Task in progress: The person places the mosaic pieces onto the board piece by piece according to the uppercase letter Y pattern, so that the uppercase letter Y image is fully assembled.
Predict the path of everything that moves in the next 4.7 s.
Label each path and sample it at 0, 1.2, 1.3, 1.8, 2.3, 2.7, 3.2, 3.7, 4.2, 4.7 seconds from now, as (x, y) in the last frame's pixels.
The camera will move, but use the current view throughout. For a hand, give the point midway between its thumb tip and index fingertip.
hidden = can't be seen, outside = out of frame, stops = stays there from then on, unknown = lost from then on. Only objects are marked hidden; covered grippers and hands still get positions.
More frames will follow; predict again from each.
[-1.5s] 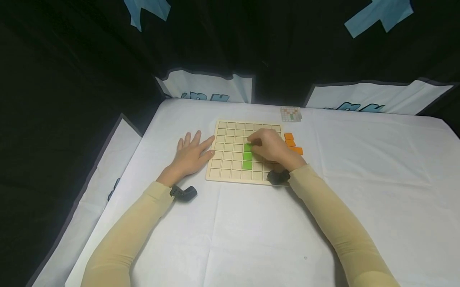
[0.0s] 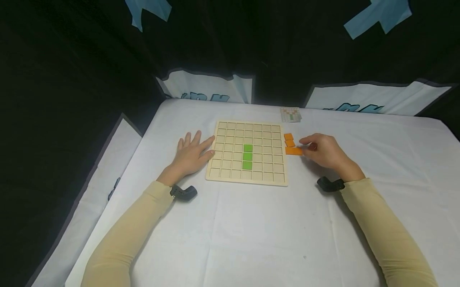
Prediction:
orange square mosaic tile: (298, 151) (297, 152) (297, 153) (298, 153) (298, 153) (298, 153) (296, 148) (276, 142) (258, 138) (242, 137)
right hand: (295, 147) (291, 152) (291, 152) (292, 152) (292, 152) (292, 152) (289, 148) (272, 142) (252, 139) (237, 138)

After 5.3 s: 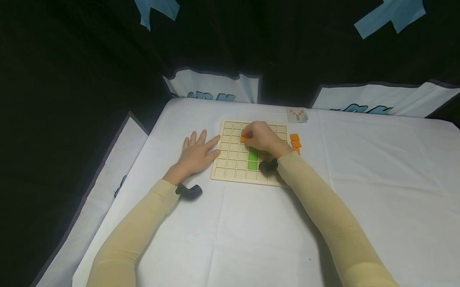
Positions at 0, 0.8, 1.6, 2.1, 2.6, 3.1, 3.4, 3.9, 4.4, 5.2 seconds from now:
right hand: (239, 139) (239, 140) (240, 143) (251, 137) (282, 141) (288, 148) (288, 148) stops

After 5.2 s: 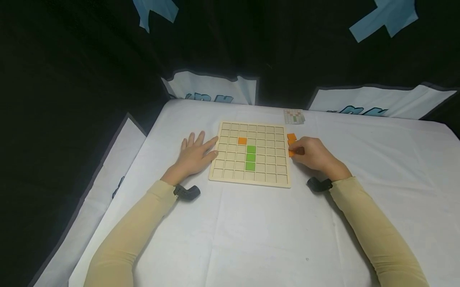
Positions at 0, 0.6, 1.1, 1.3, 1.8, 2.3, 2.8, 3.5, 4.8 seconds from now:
orange square mosaic tile: (292, 154) (291, 154) (292, 153) (290, 150) (265, 138) (243, 132) (235, 132) (232, 134) (232, 135)
right hand: (286, 153) (286, 153) (286, 152) (283, 149) (259, 139) (240, 134) (228, 133) (233, 136) (232, 137)

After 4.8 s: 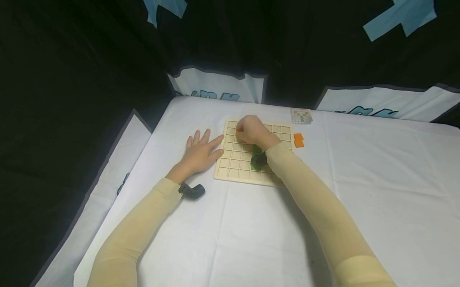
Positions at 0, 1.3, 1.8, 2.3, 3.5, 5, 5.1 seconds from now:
right hand: (237, 136) (291, 133) (292, 140) (294, 140) (292, 142) (291, 146) (291, 147)

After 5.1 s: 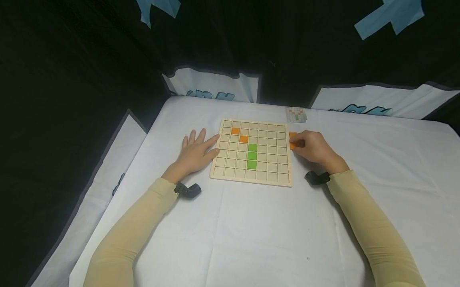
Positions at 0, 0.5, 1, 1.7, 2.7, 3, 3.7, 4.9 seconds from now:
orange square mosaic tile: (293, 146) (293, 146) (294, 142) (274, 138) (261, 140) stops
right hand: (287, 145) (286, 145) (287, 141) (268, 137) (255, 139) stops

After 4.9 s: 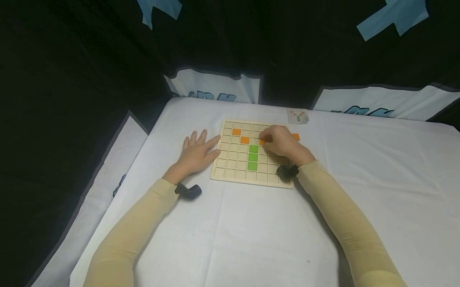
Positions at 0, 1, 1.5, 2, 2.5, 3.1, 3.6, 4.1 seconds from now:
orange square mosaic tile: (296, 137) (296, 137) (295, 137) (294, 140) (294, 142) (294, 141) (292, 138) (282, 136)
right hand: (256, 141) (290, 136) (290, 138) (288, 140) (288, 141) (287, 140) (285, 137) (275, 135)

